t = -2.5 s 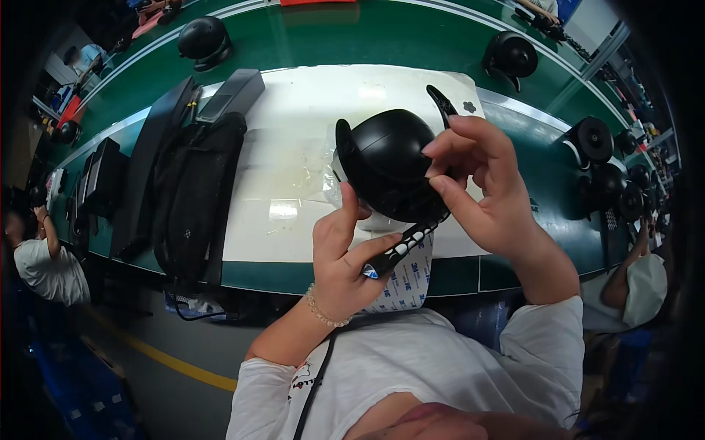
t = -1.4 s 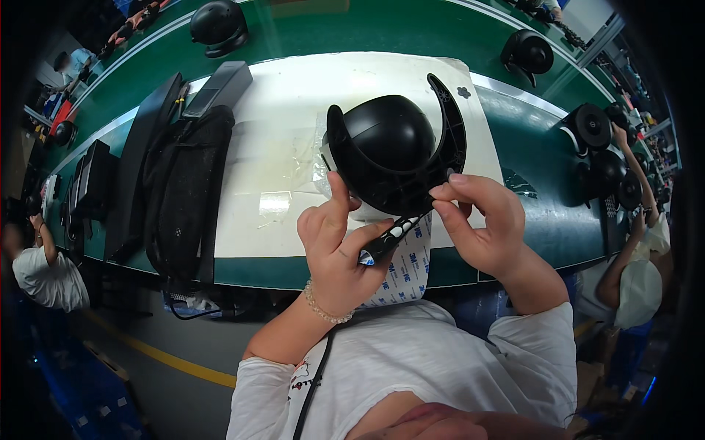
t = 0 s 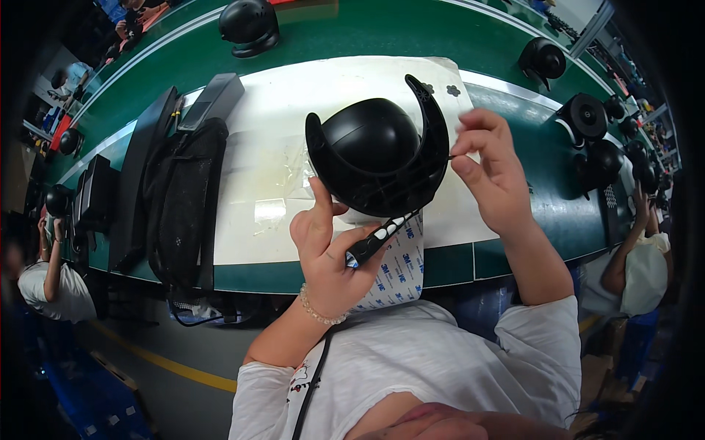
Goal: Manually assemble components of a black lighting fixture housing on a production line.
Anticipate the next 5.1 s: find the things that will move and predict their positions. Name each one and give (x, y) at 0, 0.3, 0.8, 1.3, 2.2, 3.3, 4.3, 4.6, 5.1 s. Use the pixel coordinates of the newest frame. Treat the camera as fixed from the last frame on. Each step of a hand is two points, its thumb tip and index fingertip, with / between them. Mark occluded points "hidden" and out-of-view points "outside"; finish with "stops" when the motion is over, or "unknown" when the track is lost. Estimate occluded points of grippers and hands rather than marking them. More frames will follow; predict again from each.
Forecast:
black round housing with crescent base: (377, 154) (378, 149) (378, 154) (381, 157) (372, 158) (318, 170) (275, 186) (284, 179) (343, 158)
left hand: (378, 239)/(373, 229) (378, 239)/(373, 227) (385, 243)/(366, 232) (390, 266)/(374, 235) (391, 257)/(368, 236) (391, 249)/(370, 233) (393, 249)/(364, 239) stops
right hand: (452, 164)/(452, 152) (444, 160)/(444, 150) (447, 197)/(454, 153) (422, 244)/(429, 221) (424, 256)/(425, 255) (382, 204)/(368, 134) (337, 144)/(326, 68) (354, 165)/(315, 131) (446, 88)/(436, 86)

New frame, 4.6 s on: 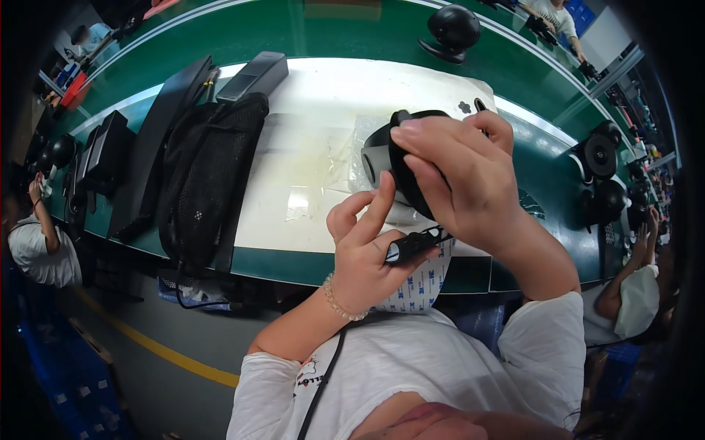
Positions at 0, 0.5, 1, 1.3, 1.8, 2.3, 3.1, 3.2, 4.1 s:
black round housing with crescent base: (412, 163) (459, 158) (475, 156) (509, 141) (428, 6) (460, 25) stops
black round housing with crescent base: (452, 32) (452, 32) (452, 32) (452, 32) (452, 32) (523, 52) (432, 151) stops
sheet of black adhesive pads with 3M backing: (416, 253) (424, 247) (422, 247) (421, 250) (426, 277) (425, 268) (416, 243) (418, 242) (415, 251)
left hand: (427, 253)/(402, 239) (424, 251)/(404, 235) (422, 252)/(401, 240) (420, 255)/(397, 240) (415, 286)/(409, 265) (417, 279)/(405, 257) (412, 248)/(404, 227) (413, 248)/(402, 227) (408, 251)/(414, 238)
right hand: (420, 166)/(409, 126) (501, 114)/(491, 111) (493, 140)/(491, 112) (478, 110)/(458, 113) (429, 55)/(424, 47) (488, 73)/(496, 70) (476, 130)/(458, 128) (483, 190)/(504, 151) (443, 258)/(446, 253)

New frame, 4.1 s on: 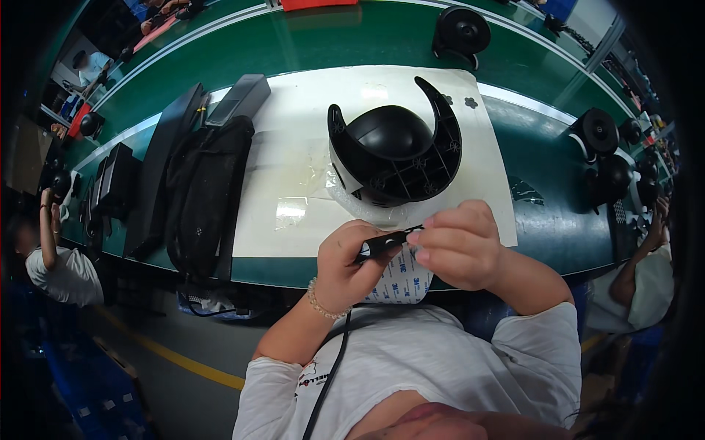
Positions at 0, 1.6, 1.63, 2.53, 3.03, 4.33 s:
sheet of black adhesive pads with 3M backing: (392, 250) (409, 242) (409, 242) (405, 245) (403, 247) (415, 250)
right hand: (421, 255)/(418, 250) (438, 173)/(434, 123) (438, 174)/(434, 131) (444, 207)/(450, 187) (474, 183)/(482, 165) (461, 233)/(460, 211)

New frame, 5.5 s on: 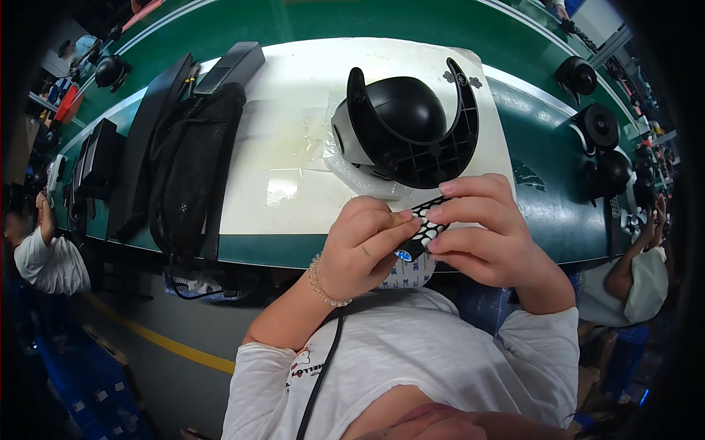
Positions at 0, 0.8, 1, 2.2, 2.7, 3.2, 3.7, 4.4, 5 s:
sheet of black adhesive pads with 3M backing: (419, 233) (417, 227) (410, 238) (404, 240) (404, 241) (404, 235) (406, 240) (416, 237) (422, 260)
left hand: (388, 249)/(418, 221) (386, 235)/(409, 216) (390, 239)/(407, 216) (388, 237)/(399, 220) (393, 235)/(402, 218) (392, 235)/(395, 216) (394, 237)/(395, 227) (392, 246)/(407, 227) (398, 259)/(419, 242)
right hand: (442, 256)/(444, 244) (433, 256)/(423, 249) (430, 246)/(453, 236) (417, 251)/(414, 235) (414, 249)/(414, 251) (413, 242)/(427, 240) (419, 240)/(413, 204) (422, 246)/(406, 177) (423, 221)/(431, 182)

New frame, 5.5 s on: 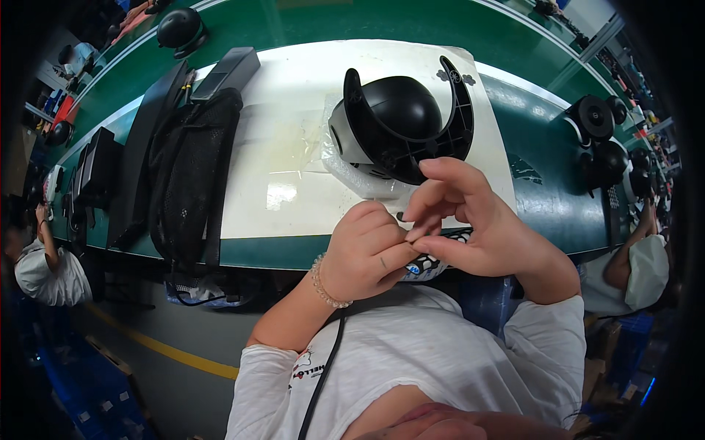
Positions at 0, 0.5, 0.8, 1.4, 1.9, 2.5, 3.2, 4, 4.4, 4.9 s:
black round housing with crescent base: (399, 126) (399, 126) (391, 127) (380, 117) (363, 126) (373, 127) (418, 97) (433, 12) outside outside
black round housing with crescent base: (182, 31) (182, 31) (182, 31) (182, 31) (182, 31) (182, 31) (182, 31) (182, 31) (182, 31) outside
sheet of black adhesive pads with 3M backing: (427, 262) (432, 261) (422, 237) (417, 237) (428, 227) (428, 226) (421, 227) (365, 224) (337, 213) (342, 215)
left hand: (406, 256)/(420, 245) (413, 259)/(423, 249) (394, 243)/(409, 220) (396, 237)/(407, 216) (400, 235)/(405, 218) (404, 231)/(406, 217) (402, 230)/(399, 215) (345, 231)/(329, 215) (319, 221)/(305, 203) (326, 228)/(312, 207)
right hand: (426, 247)/(415, 162) (433, 250)/(405, 190) (417, 168)/(430, 83) (400, 197)/(381, 142) (384, 100)/(377, 18) (410, 118)/(396, 66) (466, 86)/(464, 80) (466, 24)/(447, 33) (421, 41)/(418, 34) (330, 32)/(327, 28)

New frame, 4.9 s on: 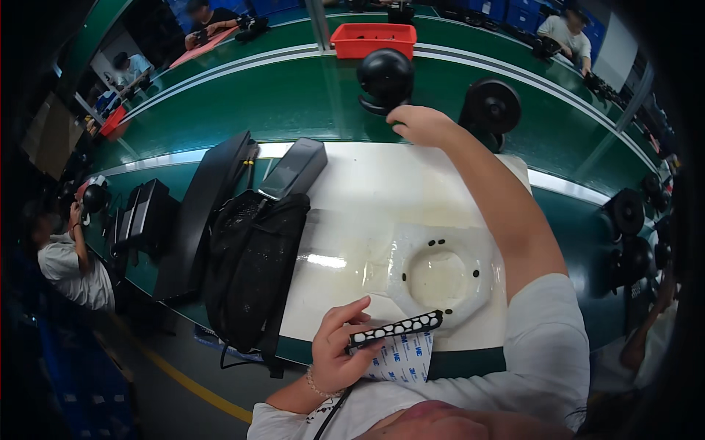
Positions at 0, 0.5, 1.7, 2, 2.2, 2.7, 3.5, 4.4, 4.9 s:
black round housing with crescent base: (386, 81) (428, 90) (474, 294) stops
sheet of black adhesive pads with 3M backing: (397, 335) (392, 331) (436, 358) (427, 361) (425, 353) (433, 362) (432, 360) (454, 343) (453, 340)
left hand: (380, 342)/(372, 327) (376, 338)/(370, 324) (419, 363)/(404, 340) (421, 360)/(412, 356) (417, 359)/(409, 352) (421, 364)/(412, 358) (425, 357)/(420, 350) (448, 343)/(443, 332) (446, 338)/(443, 327)
right hand: (399, 127)/(396, 120) (427, 93)/(434, 93) (466, 361)/(476, 348) (470, 354)/(480, 351) (481, 375)/(497, 365) (480, 353)/(504, 332) (465, 353)/(492, 363) (497, 301)/(532, 246) (502, 324)/(515, 315)

